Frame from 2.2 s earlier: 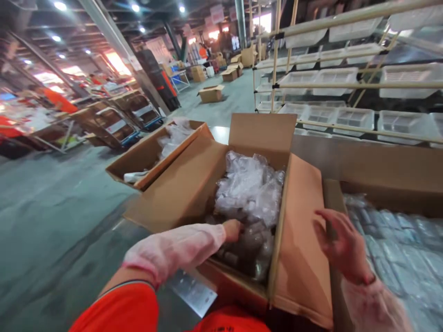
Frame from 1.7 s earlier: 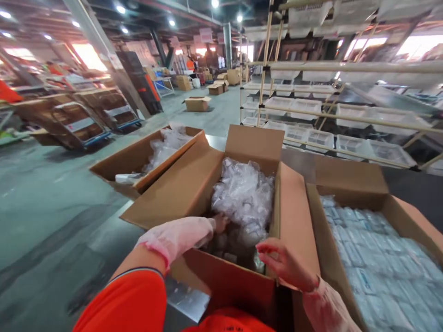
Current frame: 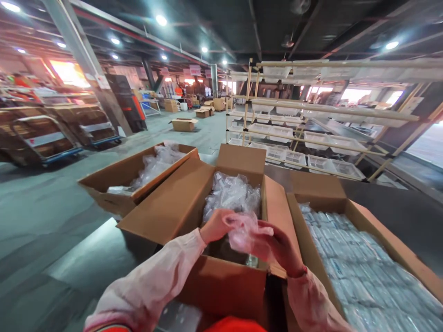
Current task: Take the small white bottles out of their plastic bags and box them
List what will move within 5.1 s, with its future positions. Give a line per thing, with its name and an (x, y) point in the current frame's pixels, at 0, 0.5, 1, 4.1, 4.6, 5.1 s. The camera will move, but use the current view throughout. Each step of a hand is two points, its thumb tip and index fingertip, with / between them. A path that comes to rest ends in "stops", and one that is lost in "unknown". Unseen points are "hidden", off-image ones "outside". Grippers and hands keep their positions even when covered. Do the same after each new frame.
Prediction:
bubble wrap bag: (246, 232) (254, 214) (252, 231) hidden hidden hidden
small white bottle: hidden (243, 228) (242, 239) hidden hidden hidden
small white bottle: hidden hidden hidden hidden (226, 222) (242, 228)
left hand: (246, 226)/(237, 230) (243, 222)/(244, 222) (249, 238)/(240, 245) (196, 227)/(192, 228) (215, 229)/(217, 226) (237, 235)/(242, 231)
right hand: (263, 229)/(255, 226) (255, 240)/(256, 228) (245, 256)/(240, 240) (259, 238)/(255, 236) (245, 234)/(246, 217) (255, 233)/(248, 231)

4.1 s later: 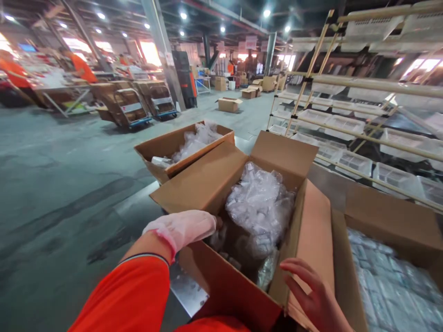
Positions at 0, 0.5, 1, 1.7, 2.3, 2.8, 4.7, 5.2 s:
small white bottle: hidden (246, 229) (265, 257) hidden hidden (279, 298) hidden hidden
bubble wrap bag: hidden hidden (270, 250) (264, 281) (277, 283) (281, 300) hidden hidden
left hand: (214, 222)/(211, 220) (233, 233)/(236, 229) (255, 268)/(264, 264) (271, 272)/(277, 258) (278, 296)/(277, 285) (261, 267)/(256, 272) unknown
right hand: (285, 276)/(279, 269) (266, 259)/(273, 233) (282, 273)/(272, 259) (279, 287)/(279, 292) (299, 284)/(298, 263) (295, 297)/(296, 285) unknown

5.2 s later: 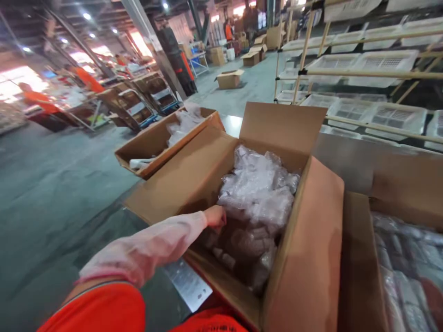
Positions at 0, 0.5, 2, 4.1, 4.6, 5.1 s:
bubble wrap bag: hidden hidden outside outside outside (250, 313)
left hand: (230, 224)/(227, 225) (234, 222)/(234, 217) (196, 283)/(192, 288) unknown

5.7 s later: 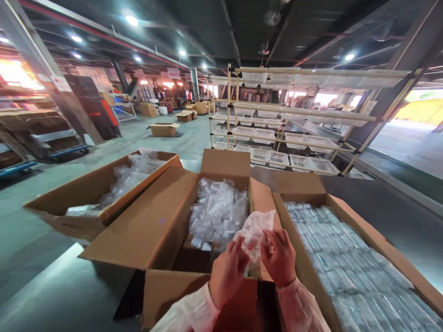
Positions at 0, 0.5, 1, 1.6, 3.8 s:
bubble wrap bag: (256, 232) (246, 232) (237, 246) (240, 251) hidden
left hand: (244, 258)/(245, 240) (248, 243)/(242, 247) (239, 238)/(240, 244) (207, 229)/(206, 187) (216, 203)/(213, 206)
right hand: (267, 242)/(262, 232) (263, 256)/(258, 239) (233, 279)/(226, 275) (250, 271)/(256, 267) unknown

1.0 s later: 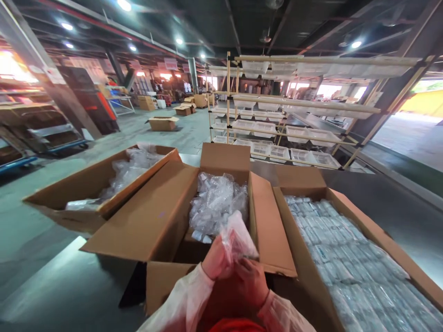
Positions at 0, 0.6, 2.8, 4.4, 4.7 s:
small white bottle: hidden hidden hidden (218, 234) (212, 243)
bubble wrap bag: hidden hidden hidden (282, 235) (270, 234)
left hand: (239, 232)/(239, 238) (206, 224)/(205, 181) (216, 197)/(213, 200) (218, 231)/(223, 224) (211, 233)/(221, 227)
right hand: (233, 272)/(226, 267) (250, 264)/(256, 260) unknown

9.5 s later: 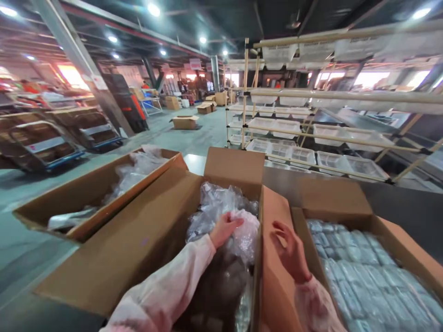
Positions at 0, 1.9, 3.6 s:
bubble wrap bag: (244, 231) (281, 278) outside
small white bottle: hidden (204, 313) (276, 331)
left hand: (247, 222)/(242, 224) (204, 321)/(211, 308) outside
right hand: (272, 231)/(274, 221) (278, 304)/(279, 303) outside

